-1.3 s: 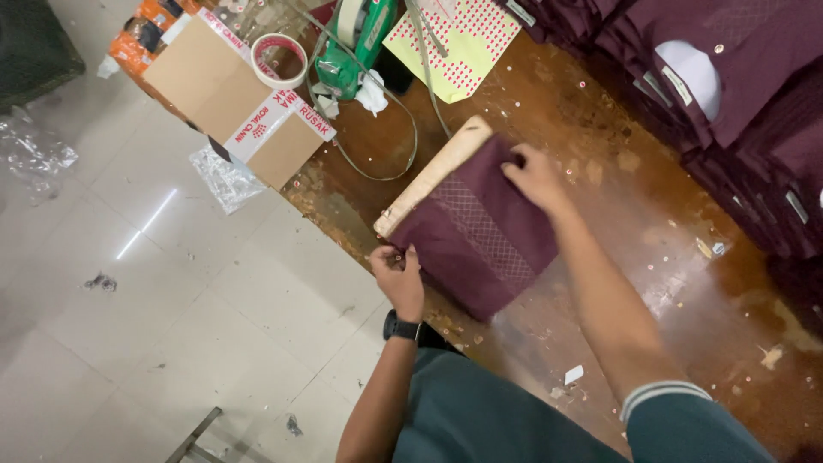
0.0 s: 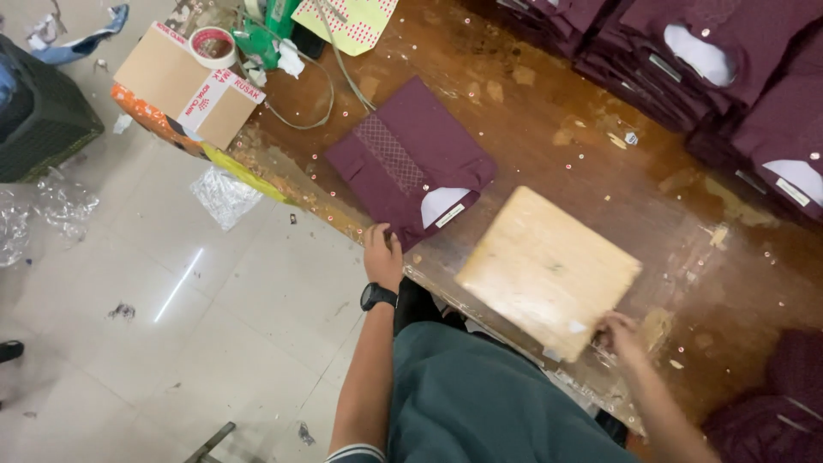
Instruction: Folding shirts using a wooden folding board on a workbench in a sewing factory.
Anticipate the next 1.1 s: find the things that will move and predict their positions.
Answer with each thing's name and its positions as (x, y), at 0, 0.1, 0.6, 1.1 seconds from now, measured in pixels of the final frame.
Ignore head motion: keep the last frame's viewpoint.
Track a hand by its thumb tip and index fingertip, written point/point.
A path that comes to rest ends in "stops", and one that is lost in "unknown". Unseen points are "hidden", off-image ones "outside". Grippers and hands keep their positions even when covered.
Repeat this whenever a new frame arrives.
folded maroon shirt: (410, 163) (410, 164) (396, 160) outside
wooden folding board: (549, 271) (569, 264) (585, 241) (585, 241)
left hand: (392, 235)/(389, 226) (388, 229)/(374, 220) (378, 209)/(373, 213) outside
right hand: (605, 319)/(600, 324) (620, 309)/(619, 309) (446, 137)/(464, 121) outside

